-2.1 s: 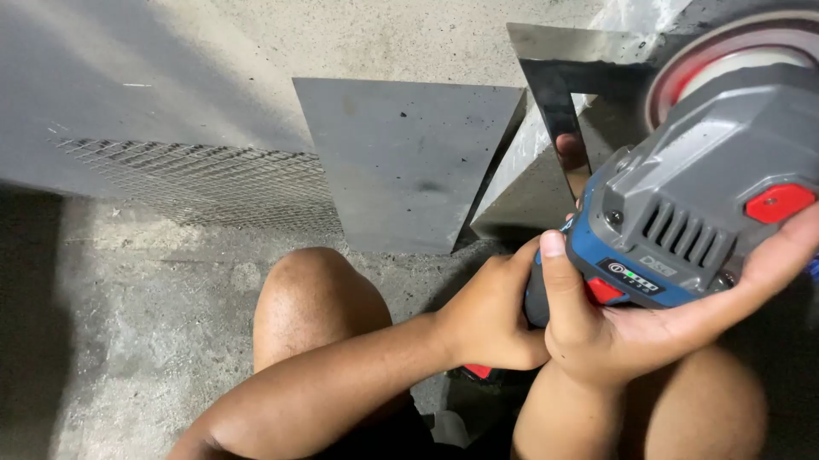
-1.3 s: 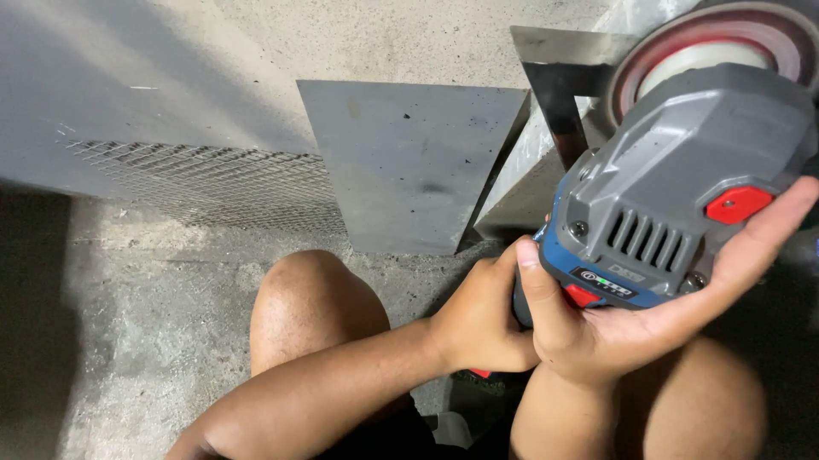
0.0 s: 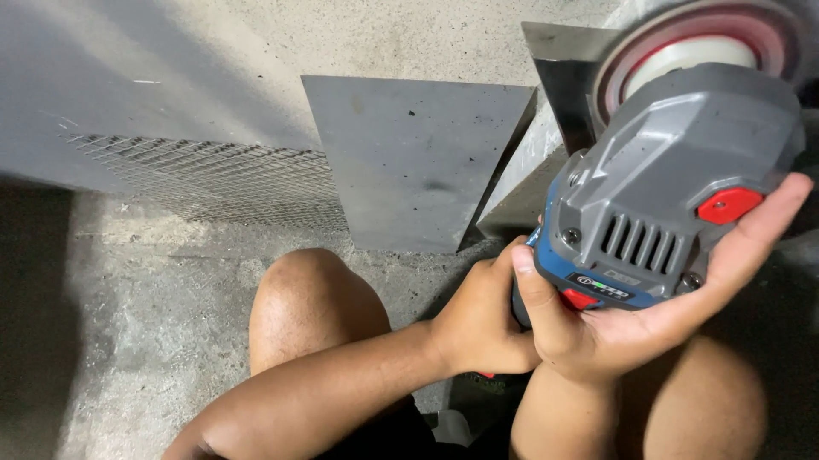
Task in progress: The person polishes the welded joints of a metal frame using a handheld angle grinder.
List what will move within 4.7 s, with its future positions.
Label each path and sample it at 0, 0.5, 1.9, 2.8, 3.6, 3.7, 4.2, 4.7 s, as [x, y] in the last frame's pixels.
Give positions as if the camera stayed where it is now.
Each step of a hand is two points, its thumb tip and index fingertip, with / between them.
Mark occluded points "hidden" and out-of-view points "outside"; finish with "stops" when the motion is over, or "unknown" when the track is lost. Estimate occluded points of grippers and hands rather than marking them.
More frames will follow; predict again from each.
blue and grey cordless angle grinder: [642, 217] [659, 213] [664, 213] [654, 210] [625, 215] [624, 215] [655, 211] [624, 217]
right hand: [521, 259]/[778, 211] [532, 245]/[789, 218] [536, 245]/[794, 222] [530, 241]/[788, 216] [510, 253]/[763, 201] [512, 254]/[761, 198] [532, 246]/[789, 214] [512, 249]/[757, 206]

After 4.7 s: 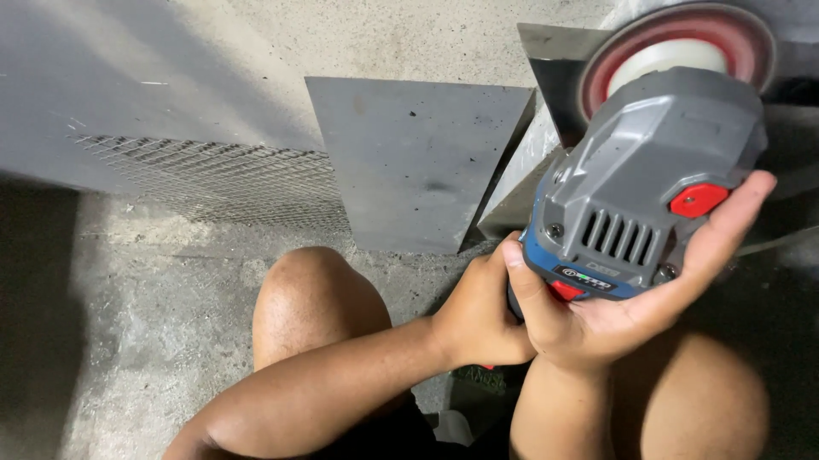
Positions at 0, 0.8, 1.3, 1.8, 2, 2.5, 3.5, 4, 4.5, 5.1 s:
blue and grey cordless angle grinder: [622, 213] [643, 212] [671, 213] outside outside outside [731, 245] [653, 236] [655, 232] [647, 239]
left hand: [546, 320]/[550, 249] [546, 322]/[556, 251] [548, 324]/[545, 257] [444, 312]/[429, 307] outside outside [590, 410]/[567, 322] [567, 349]/[558, 281] [570, 347]/[557, 285] [570, 350]/[559, 292]
right hand: [513, 245]/[748, 199] [530, 244]/[771, 214] [562, 238]/[796, 205] [700, 274]/outside [786, 276]/outside [698, 320]/outside [633, 296]/outside [592, 323]/[749, 245] [620, 296]/[784, 226] [611, 308]/[784, 233]

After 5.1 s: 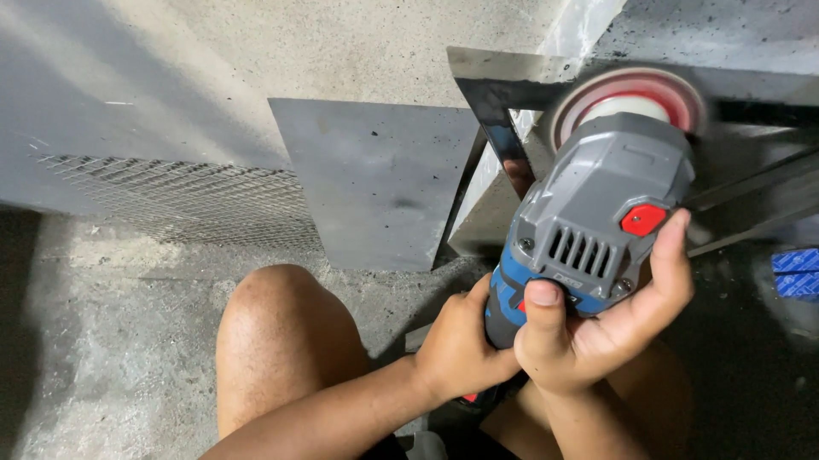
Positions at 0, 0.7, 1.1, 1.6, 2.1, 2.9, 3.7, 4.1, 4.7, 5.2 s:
blue and grey cordless angle grinder: [582, 235] [560, 233] [573, 233] [601, 229] [573, 230] [583, 228] [603, 230] [602, 229] [590, 226] [570, 220]
left hand: [525, 342]/[516, 289] [526, 336]/[514, 281] [529, 340]/[514, 282] [534, 338]/[515, 290] [529, 336]/[516, 279] [531, 339]/[516, 281] [524, 336]/[516, 282] [525, 334]/[516, 281] [525, 331]/[512, 274] [520, 327]/[510, 271]
right hand: [543, 292]/[676, 223] [528, 294]/[651, 209] [539, 293]/[661, 208] [567, 285]/[689, 212] [541, 289]/[663, 203] [548, 283]/[673, 202] [563, 281]/[702, 215] [562, 280]/[699, 214] [548, 279]/[687, 208] [535, 273]/[664, 194]

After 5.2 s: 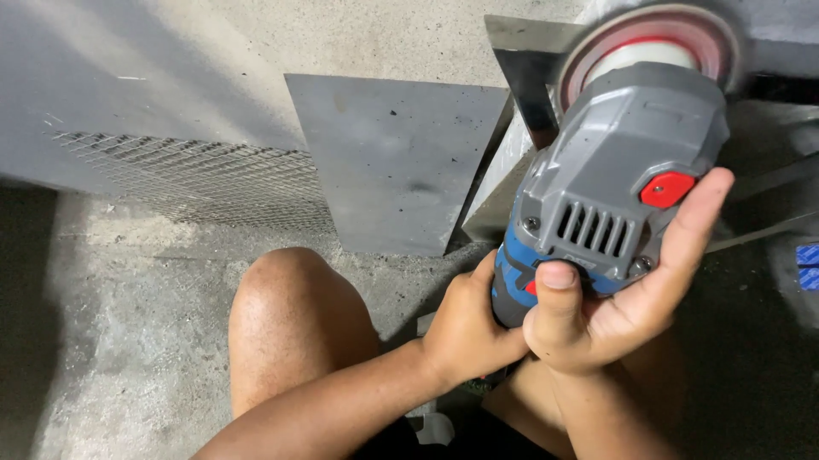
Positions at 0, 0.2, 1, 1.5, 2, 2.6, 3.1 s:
blue and grey cordless angle grinder: [595, 210] [584, 211] [680, 228] [692, 235] [666, 240] [652, 235] [641, 240]
left hand: [535, 321]/[525, 263] [535, 320]/[525, 262] [549, 334]/[531, 287] [549, 342]/[535, 279] [551, 337]/[537, 280] [551, 336]/[541, 272] [548, 334]/[540, 282]
right hand: [557, 268]/[709, 183] [549, 267]/[697, 177] [619, 296]/[706, 233] [653, 292]/[696, 207] [620, 293]/[672, 222] [615, 294]/[676, 237] [609, 299]/[662, 238]

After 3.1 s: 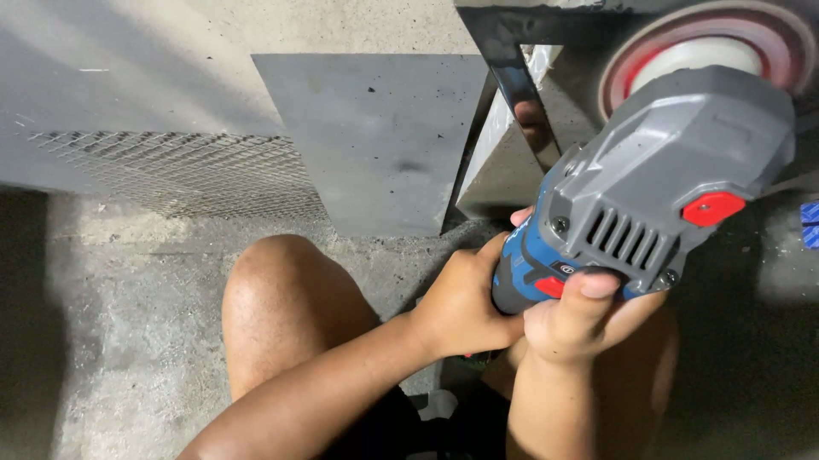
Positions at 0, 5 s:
blue and grey cordless angle grinder: [627, 215] [612, 252]
right hand: [590, 280]/[646, 212] [623, 305]/[642, 210]

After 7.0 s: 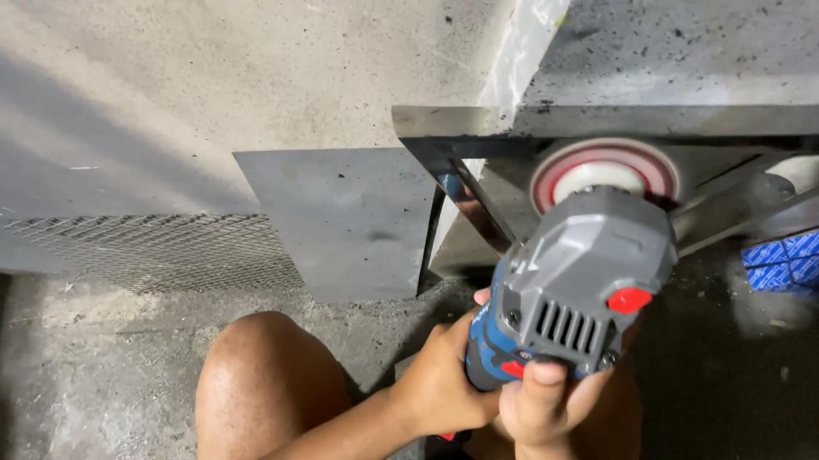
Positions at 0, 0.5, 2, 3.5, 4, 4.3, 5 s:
blue and grey cordless angle grinder: [566, 304] [551, 291] [551, 277] [562, 264] [539, 265] [552, 262] [542, 261]
left hand: [509, 390]/[510, 333] [507, 382]/[508, 323] [486, 369]/[485, 321] [486, 362]/[479, 306] stops
right hand: [537, 365]/[601, 292] [471, 321]/[632, 284] [467, 312]/[637, 262] [478, 299]/[648, 254] [460, 309]/[622, 241] [466, 298]/[636, 254] [461, 301]/[624, 244]

